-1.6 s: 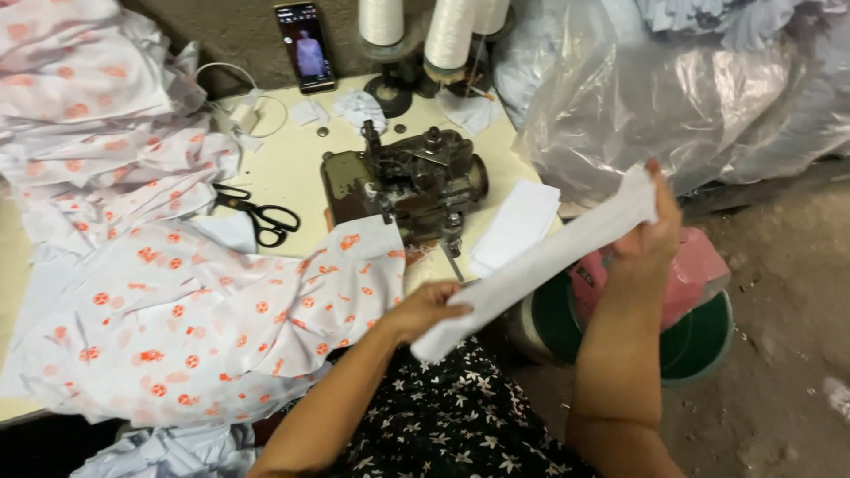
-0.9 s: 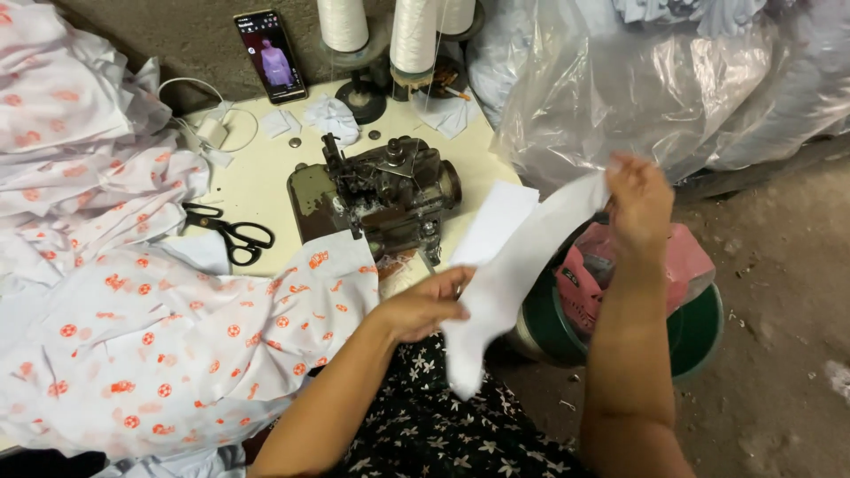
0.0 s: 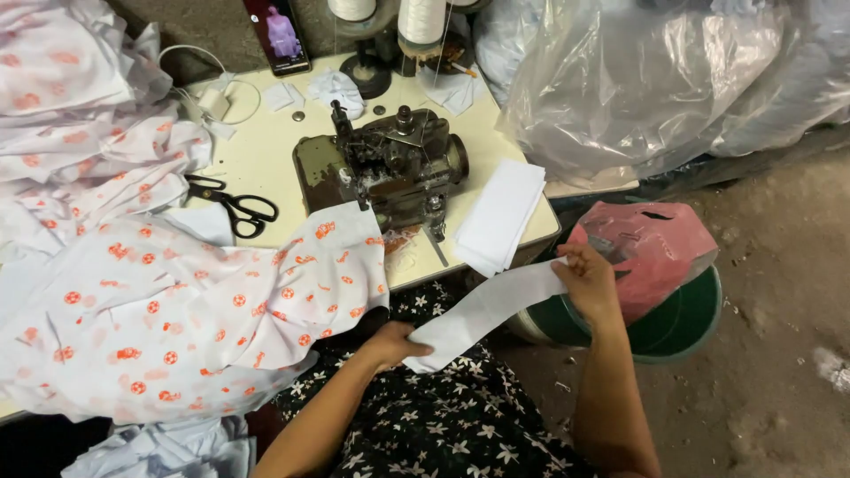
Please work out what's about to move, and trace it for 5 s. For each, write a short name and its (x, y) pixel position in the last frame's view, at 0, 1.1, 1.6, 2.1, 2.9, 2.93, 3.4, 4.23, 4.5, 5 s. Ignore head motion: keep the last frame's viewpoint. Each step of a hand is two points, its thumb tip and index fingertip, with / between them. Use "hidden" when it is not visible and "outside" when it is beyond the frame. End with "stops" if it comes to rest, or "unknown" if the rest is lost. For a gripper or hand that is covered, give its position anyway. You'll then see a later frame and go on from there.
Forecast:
long white fabric strip: (489, 304) (445, 303) (427, 314) (469, 304) (494, 250) (501, 233) (484, 218) (481, 213) (481, 212) (476, 216)
left hand: (434, 347)/(421, 338) (448, 328)/(451, 315) (404, 337)/(409, 332) (471, 284)/(470, 281) (401, 294)/(389, 284) (406, 307)/(395, 293) (443, 379)/(434, 378) (437, 393)/(440, 378) (432, 383)/(432, 370) (272, 437)/(276, 431)
right hand: (551, 264)/(558, 249) (443, 354)/(445, 308) (450, 324)/(446, 324) (466, 313)/(459, 302) (510, 208)/(514, 219) (511, 195)/(513, 205) (489, 198)/(504, 179) (490, 197)/(502, 181) stops

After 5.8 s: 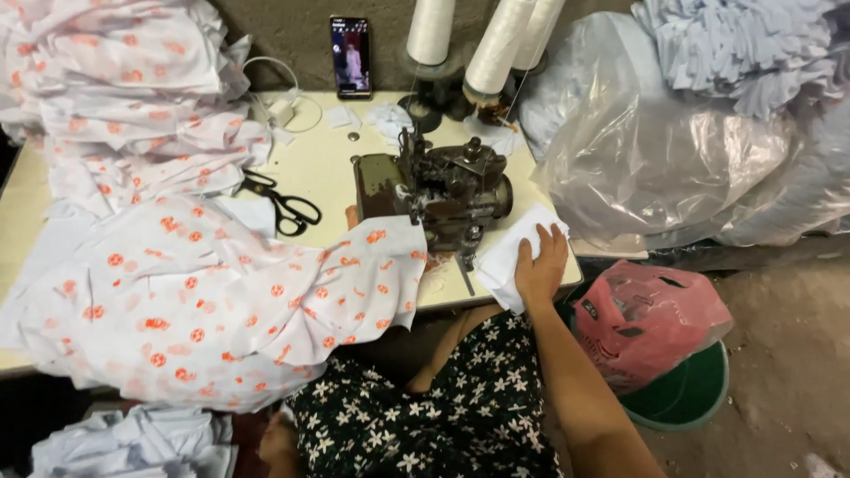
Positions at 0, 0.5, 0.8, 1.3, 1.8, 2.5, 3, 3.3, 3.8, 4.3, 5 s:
long white fabric strip: (510, 255) (520, 253) (531, 249) stops
white fabric strip: hidden (315, 398) (427, 391) (423, 404) (454, 366) (411, 349) (246, 417) (228, 374) (192, 309) (304, 351) (341, 343)
black scissors: (282, 206) (282, 206) (282, 206) (282, 206) (282, 206) (282, 206) (276, 198) (278, 198) (333, 144) (458, 330) (447, 329)
left hand: (283, 407)/(283, 407) (299, 380)/(292, 372) (386, 348)/(383, 326) (374, 354)/(375, 336) (443, 348)/(421, 302) (406, 399)/(407, 373) (278, 403)/(209, 369) (263, 367)/(251, 330) (265, 330)/(222, 230) (332, 348)/(314, 223) (355, 350)/(348, 226)
right hand: (527, 241)/(539, 226) (546, 236)/(554, 224) (479, 288)/(441, 267) (463, 331)/(467, 335) (431, 311)/(433, 309) (382, 254)/(382, 240) (295, 212)/(289, 210) (298, 221)/(300, 214) (352, 178)/(370, 181) (525, 374)/(463, 349) (501, 385)/(463, 347)

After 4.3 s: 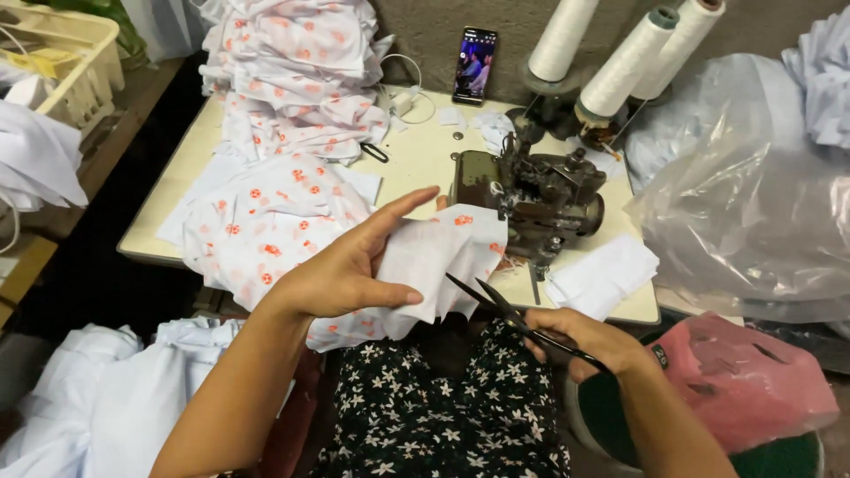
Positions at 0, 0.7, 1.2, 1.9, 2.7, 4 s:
white fabric strip: (418, 266) (434, 275) (431, 276) (418, 278) (417, 272) (399, 288)
black scissors: (521, 323) (512, 317) (507, 312) (508, 317) (505, 315) (486, 315)
left hand: (417, 294)/(429, 188) (431, 305)/(450, 201) (431, 302)/(448, 204) (406, 268)/(418, 231) (415, 276)/(424, 225) (412, 284)/(432, 233)
right hand: (579, 376)/(520, 344) (553, 377)/(521, 339) (543, 373)/(527, 341) (545, 372)/(525, 344) (534, 374)/(517, 344) (505, 370)/(503, 346)

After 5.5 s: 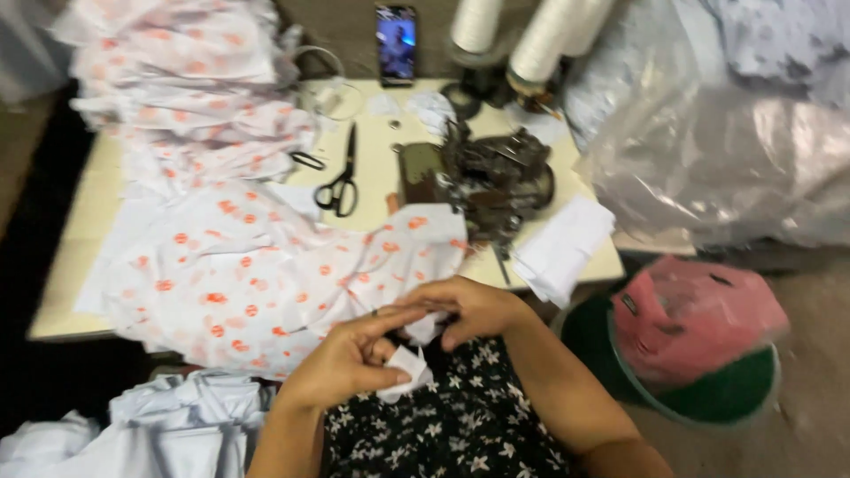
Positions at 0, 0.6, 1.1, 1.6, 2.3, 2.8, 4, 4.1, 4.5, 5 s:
white fabric strip: (402, 372) (473, 330) (478, 304) (455, 294) (443, 267) (475, 278) (465, 313) (477, 305) (459, 276) (454, 271)
small white fabric offcut: (424, 327) (599, 215) (603, 211) (603, 211) hidden hidden hidden hidden hidden hidden
left hand: (409, 381)/(424, 313) (475, 322)/(468, 272) (488, 296)/(486, 244) (489, 318)/(479, 284) (417, 249)/(418, 251) (422, 267)/(432, 277) (416, 262)/(416, 275) (428, 250)/(429, 266) (431, 225)/(432, 217) (431, 214)/(428, 210)
right hand: (443, 336)/(398, 309) (588, 217)/(601, 215) (503, 336)/(489, 295) (457, 311)/(463, 292) (495, 272)/(496, 290) (526, 257)/(523, 275) (499, 348)/(485, 339) (507, 355)/(491, 349) (484, 337)/(481, 337) (485, 336)/(482, 332)

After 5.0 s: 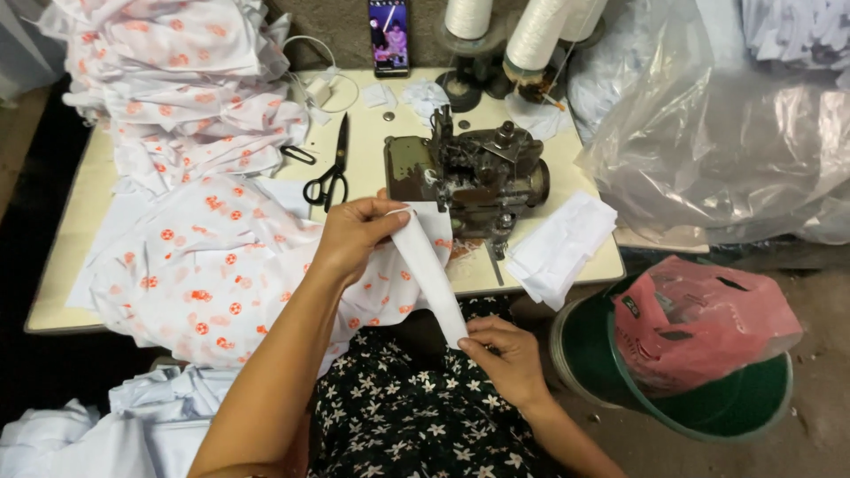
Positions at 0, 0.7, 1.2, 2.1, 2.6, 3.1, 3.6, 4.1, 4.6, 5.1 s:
white fabric strip: (430, 276) (439, 278) (440, 280) (441, 308) (434, 288) (433, 275) (428, 243) (421, 204) (418, 191) (417, 184)
white garment with orange print: (232, 268) (232, 268) (232, 268) (235, 264) (240, 263) (246, 256) (245, 257) (243, 256) stops
left hand: (406, 218)/(403, 213) (428, 212)/(420, 189) (432, 214)/(425, 193) (459, 258)/(447, 221) (427, 266)/(442, 241) (441, 263)/(443, 240) (441, 253)/(443, 234) (433, 243)/(442, 228) (430, 243)/(443, 233) (440, 246)/(445, 240)
right hand: (462, 344)/(459, 340) (454, 348)/(456, 355) (450, 351)/(458, 343) (444, 349)/(440, 342) (441, 344)/(434, 331) (457, 249)/(444, 238) stops

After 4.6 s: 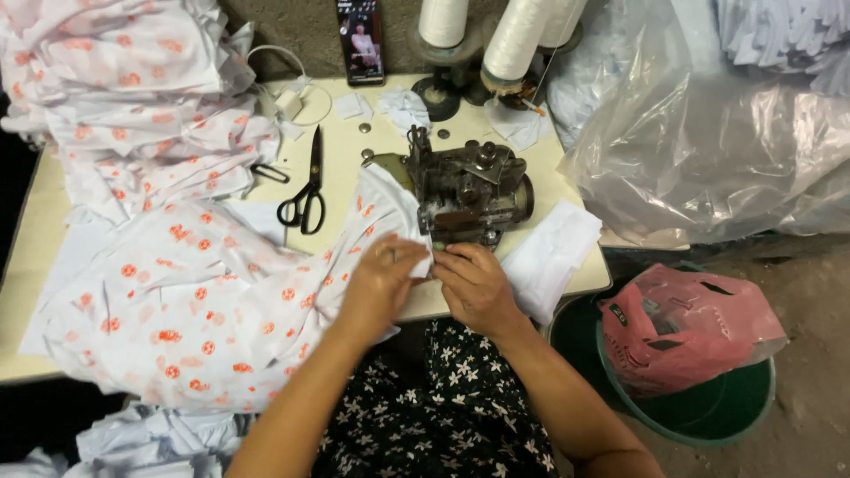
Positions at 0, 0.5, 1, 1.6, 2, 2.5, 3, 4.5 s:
white fabric strip: (402, 212) (401, 205) (392, 195) (367, 199) (364, 223) (360, 259) (367, 371) hidden
white garment with orange print: (212, 303) (212, 298) (207, 300) (199, 306) (203, 312) (182, 320) (169, 339) (230, 314)
left hand: (417, 266)/(430, 256) (428, 270)/(433, 264) (429, 258)/(429, 252) (404, 221)/(400, 193) (436, 261)/(430, 257) (270, 230)/(254, 224) (351, 339)/(308, 281) (411, 236)/(409, 210)
right hand: (444, 268)/(430, 266) (447, 266)/(434, 265) (455, 282)/(456, 256) (406, 309)/(406, 295) (379, 330)/(379, 309) (367, 338)/(364, 334) (401, 356)/(393, 346) (410, 326)/(400, 303)

